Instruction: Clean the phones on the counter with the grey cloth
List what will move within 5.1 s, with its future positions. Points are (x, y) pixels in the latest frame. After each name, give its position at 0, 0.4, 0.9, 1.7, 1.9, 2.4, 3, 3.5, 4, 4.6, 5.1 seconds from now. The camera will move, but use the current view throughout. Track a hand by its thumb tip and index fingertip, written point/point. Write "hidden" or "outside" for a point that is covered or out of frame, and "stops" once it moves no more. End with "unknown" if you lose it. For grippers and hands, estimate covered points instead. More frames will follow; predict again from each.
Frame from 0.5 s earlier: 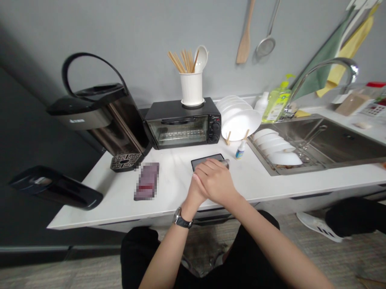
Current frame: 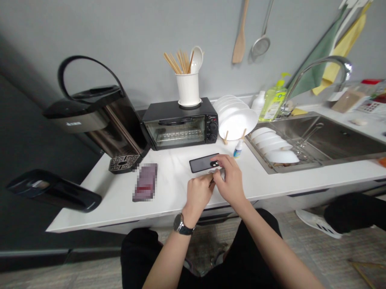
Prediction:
silver smartphone with black screen: (213, 176) (214, 187) (213, 189) (209, 187) (209, 187) (209, 186) (210, 187) (211, 187) (211, 187) stops
grey cleaning cloth: (207, 173) (219, 177) (219, 176) (207, 184) (208, 184) (214, 183) (203, 188) (204, 187) (201, 188) (215, 186) (217, 182)
left hand: (212, 182)/(215, 184) (212, 193)/(216, 181) (215, 198)/(214, 180) (196, 200)/(192, 174) (199, 201)/(193, 174) (198, 200)/(194, 174) (196, 199)/(194, 175) (195, 198)/(193, 174) (195, 198)/(194, 174) (198, 200)/(193, 174) (200, 200)/(194, 174)
right hand: (218, 170)/(212, 163) (227, 178)/(220, 178) (222, 182)/(215, 175) (204, 200)/(201, 184) (193, 203)/(200, 181) (198, 202)/(203, 181) (187, 211)/(192, 187) (189, 208)/(195, 185) (189, 211)/(193, 189) (208, 201)/(206, 184) (208, 196)/(209, 179)

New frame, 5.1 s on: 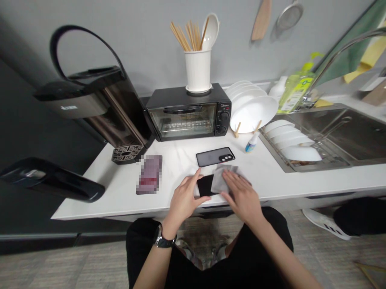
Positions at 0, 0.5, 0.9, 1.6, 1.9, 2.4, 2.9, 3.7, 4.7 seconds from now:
silver smartphone with black screen: (217, 183) (219, 182) (214, 180) (222, 178) (222, 178) (220, 178) (219, 177) (217, 172) (215, 186)
grey cleaning cloth: (227, 179) (244, 175) (228, 164) (216, 177) (215, 177) (212, 179) (207, 177) (218, 188) (231, 175)
left hand: (207, 196)/(202, 168) (208, 195)/(207, 176) (209, 186)/(205, 176) (209, 187)/(208, 177) (207, 186)/(207, 178) (206, 185)/(206, 177) (204, 186)/(199, 167) (204, 180)/(206, 170) (200, 193)/(211, 188)
right hand: (217, 193)/(218, 174) (234, 186)/(232, 172) (224, 177)/(220, 163) (211, 194)/(213, 169) (201, 195)/(208, 170) (197, 200)/(205, 171) (198, 192)/(201, 173) (203, 214)/(214, 180) (211, 189)/(218, 180)

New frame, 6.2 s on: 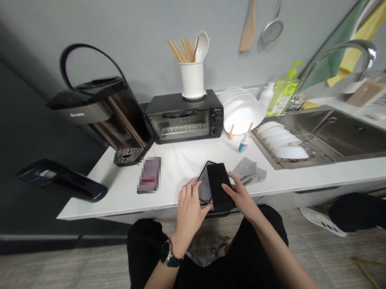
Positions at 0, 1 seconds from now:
silver smartphone with black screen: (220, 187) (204, 180)
right hand: (222, 184)/(222, 174) (206, 166)/(210, 159)

